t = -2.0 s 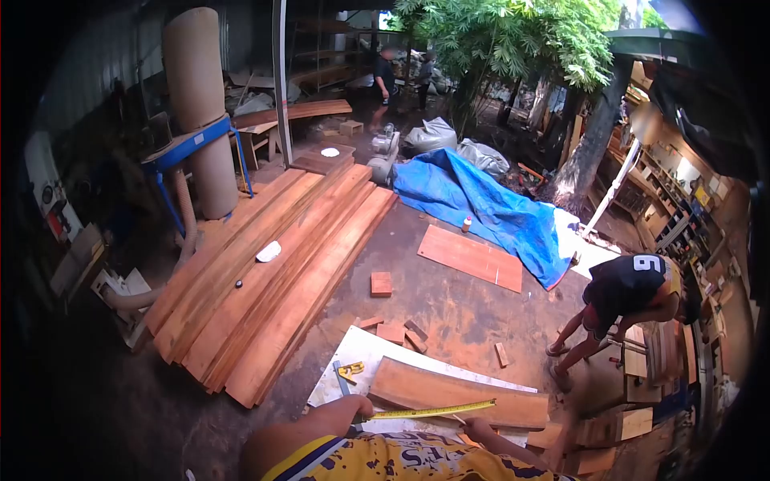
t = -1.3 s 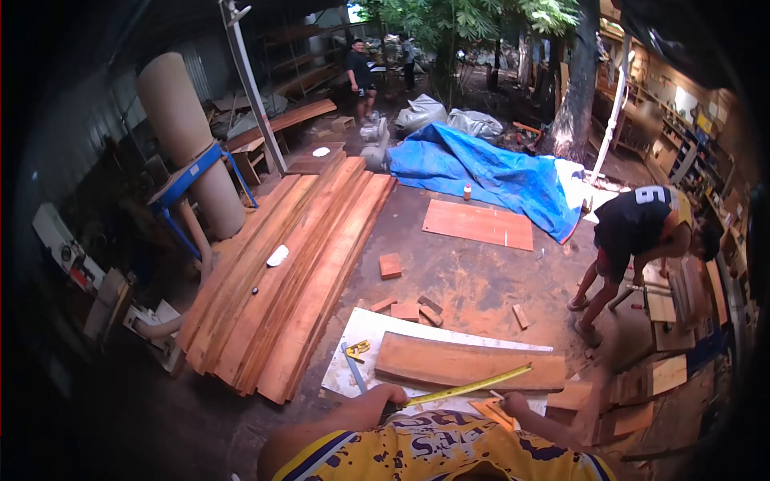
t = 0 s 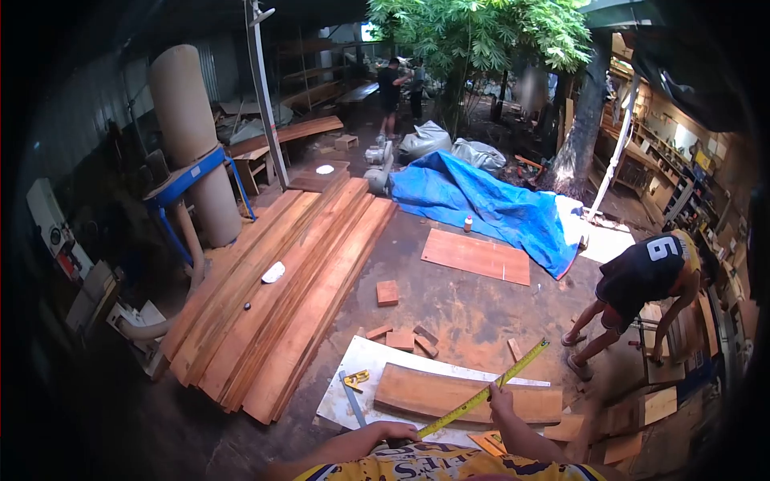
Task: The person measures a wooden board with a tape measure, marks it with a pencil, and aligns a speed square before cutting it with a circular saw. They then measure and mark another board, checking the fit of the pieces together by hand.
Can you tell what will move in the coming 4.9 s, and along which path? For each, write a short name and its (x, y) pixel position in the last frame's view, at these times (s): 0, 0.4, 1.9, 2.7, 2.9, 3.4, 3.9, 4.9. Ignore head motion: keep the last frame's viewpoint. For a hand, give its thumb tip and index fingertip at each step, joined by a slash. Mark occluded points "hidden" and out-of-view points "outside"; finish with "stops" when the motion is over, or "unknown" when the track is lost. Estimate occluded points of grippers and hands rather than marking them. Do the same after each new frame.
yellow and black tape measure: (402, 440) (382, 434) (295, 431) (309, 423) (313, 424) (318, 427) (383, 434) (417, 406)
pale wooden pencil: hidden hidden (382, 425) (410, 437) (421, 449) hidden hidden hidden
left hand: (421, 439)/(418, 440) (398, 432)/(401, 423) (307, 432)/(318, 426) (315, 428)/(330, 423) (321, 431)/(334, 427) (330, 435)/(338, 434) (402, 436)/(399, 434) (433, 408)/(426, 406)
right hand: (494, 383)/(489, 392) (513, 369)/(508, 378) (387, 394)/(384, 402) (432, 409)/(427, 414) (442, 422)/(438, 428) (456, 433)/(453, 437) (504, 429)/(496, 435) (529, 421)/(522, 428)

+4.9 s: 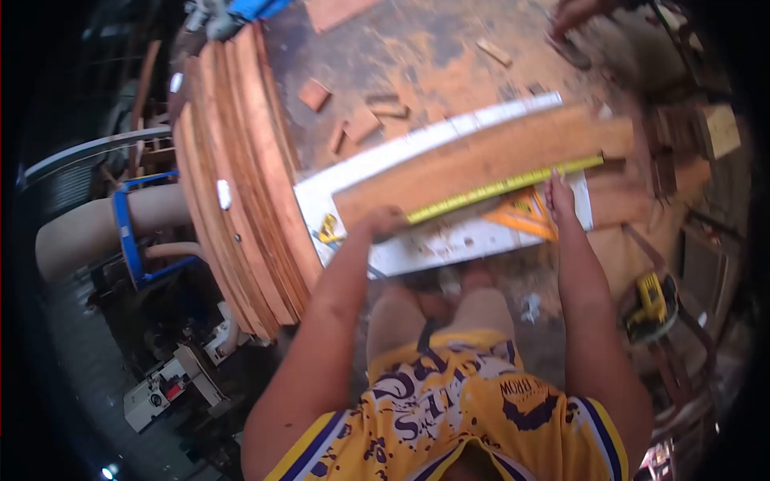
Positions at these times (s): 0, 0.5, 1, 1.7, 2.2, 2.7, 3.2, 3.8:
yellow and black tape measure: (387, 231) (358, 244) (358, 250) (360, 249) (360, 249) (360, 249) (360, 250) (363, 271)
pale wooden pencil: hidden (529, 245) (498, 249) (485, 186) (485, 188) (484, 187) (495, 179) (542, 209)
left hand: (406, 223)/(402, 220) (375, 229)/(372, 229) (375, 234)/(372, 233) (377, 233)/(370, 236) (377, 233)/(370, 236) (377, 232)/(371, 236) (377, 232)/(370, 235) (384, 259)/(382, 259)
right hand: (553, 173)/(548, 187) (517, 245)/(508, 254) (486, 240)/(483, 238) (462, 199)/(463, 196) (461, 199)/(463, 197) (461, 198)/(465, 197) (468, 186)/(469, 186) (516, 190)/(515, 196)

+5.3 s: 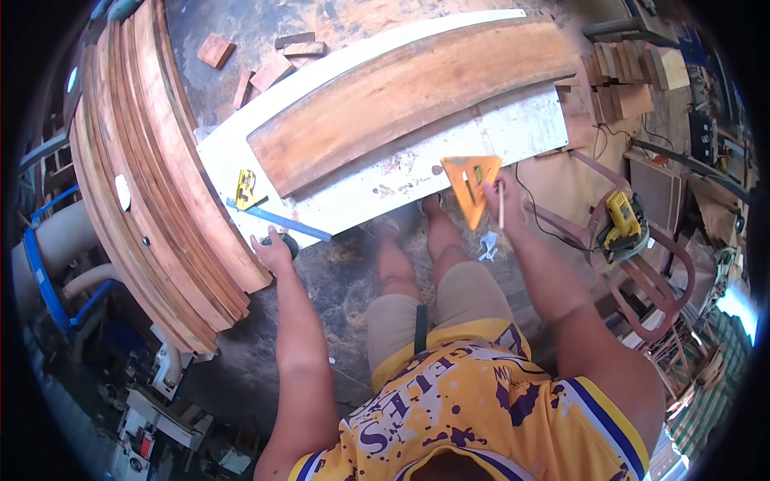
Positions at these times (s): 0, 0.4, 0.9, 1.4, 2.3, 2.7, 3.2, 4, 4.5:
pale wooden pencil: (500, 204) (431, 162) (432, 143) (439, 139) (476, 142) (461, 130) (460, 131) (422, 67) (498, 235)
orange speed square: (470, 183) (395, 128) (393, 104) stops
left hand: (273, 228)/(251, 237) (339, 177)/(301, 161) (379, 150)/(387, 109) stops
right hand: (483, 181)/(489, 180) (411, 145)/(415, 145) (415, 122)/(408, 131) (415, 123)/(412, 136) (454, 119)/(443, 118) (436, 116)/(436, 117) (435, 113)/(437, 116) (406, 59)/(407, 61) (481, 223)/(478, 222)

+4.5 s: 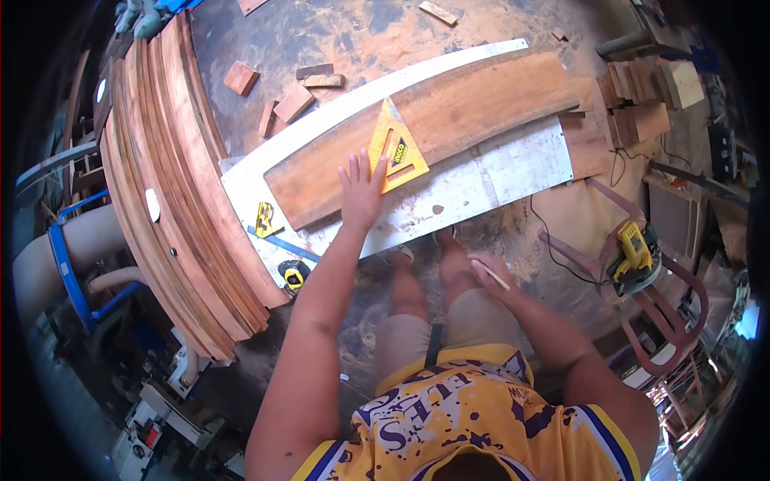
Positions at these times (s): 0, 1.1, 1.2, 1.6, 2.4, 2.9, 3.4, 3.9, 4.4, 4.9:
yellow and black tape measure: (294, 274) (291, 272) (319, 273) (383, 258) (472, 121) (481, 121) (480, 179) (441, 283) (323, 300) (278, 260)
pale wooden pencil: (491, 274) (493, 232) (448, 261) (414, 267) (497, 119) (504, 121) (499, 178) (454, 279) (337, 308) (401, 256)
orange speed square: (396, 149) (475, 171) stops
left hand: (382, 193)/(384, 160) (309, 269)/(288, 260) (332, 273)/(317, 258) (371, 254)/(373, 245) (281, 212)/(285, 214) (284, 212)/(286, 213) (264, 238)/(268, 235) (262, 294)/(265, 291) (301, 307)/(318, 287) (284, 263)/(265, 259)
right hand: (474, 262)/(473, 261) (470, 217)/(479, 200) (420, 258)/(426, 230) (384, 277)/(381, 245) (490, 133)/(467, 108) (498, 132)/(475, 107) (486, 200)/(472, 167) (437, 290)/(438, 273) (307, 309)/(312, 288) (384, 251)/(388, 233)

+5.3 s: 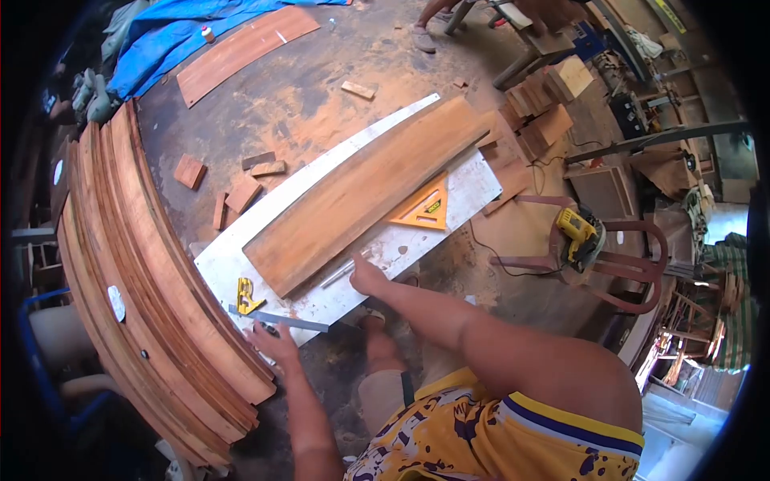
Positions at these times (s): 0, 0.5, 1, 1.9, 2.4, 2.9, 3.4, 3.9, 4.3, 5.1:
wide wooden board: (368, 192) (368, 192) (368, 192) (368, 192) (368, 192) (368, 192) (368, 192) (372, 186) (381, 187) (442, 148)
left hand: (280, 324)/(253, 320) (310, 285)/(290, 277) (368, 346)/(347, 339) (327, 348)/(329, 355) (311, 316)/(311, 324) (360, 346)/(349, 346) (379, 317)/(363, 315) (283, 257)/(257, 255) (262, 237)/(239, 245) (363, 286)/(360, 299)
right hand: (356, 272)/(355, 254) (449, 237)/(447, 219) (475, 228)/(474, 221) (460, 251)/(462, 237) (481, 286)/(483, 280) (515, 270)/(520, 267) (521, 264)/(524, 263) (497, 226)/(499, 227) (484, 133)/(489, 138) (494, 29)/(484, 39)

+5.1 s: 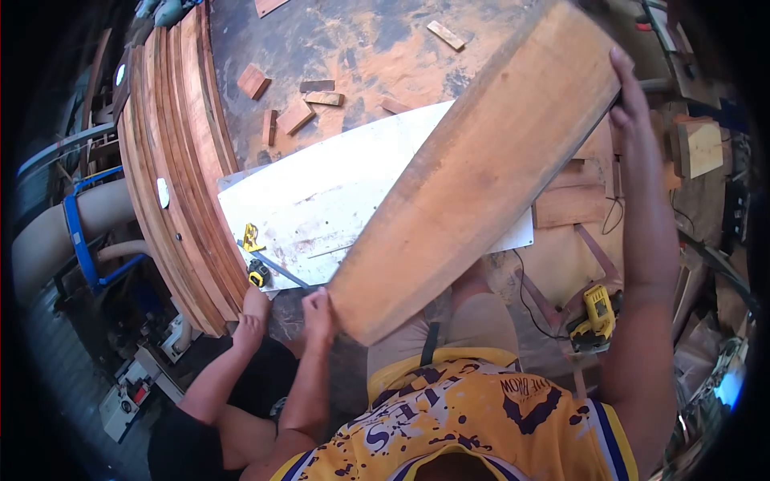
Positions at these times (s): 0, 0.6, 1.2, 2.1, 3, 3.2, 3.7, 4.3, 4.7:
wide wooden board: (475, 174) (523, 71) (424, 157) (453, 147) (509, 137) (505, 136) (504, 140) (494, 142) (495, 145)
left hand: (321, 290)/(320, 294) (524, 251)/(534, 249) (405, 194)/(396, 185) (330, 202)/(320, 203) (387, 199)/(359, 162) (393, 206)/(361, 163) (375, 214)/(355, 178) (278, 258)/(254, 247) (267, 268)/(247, 268)

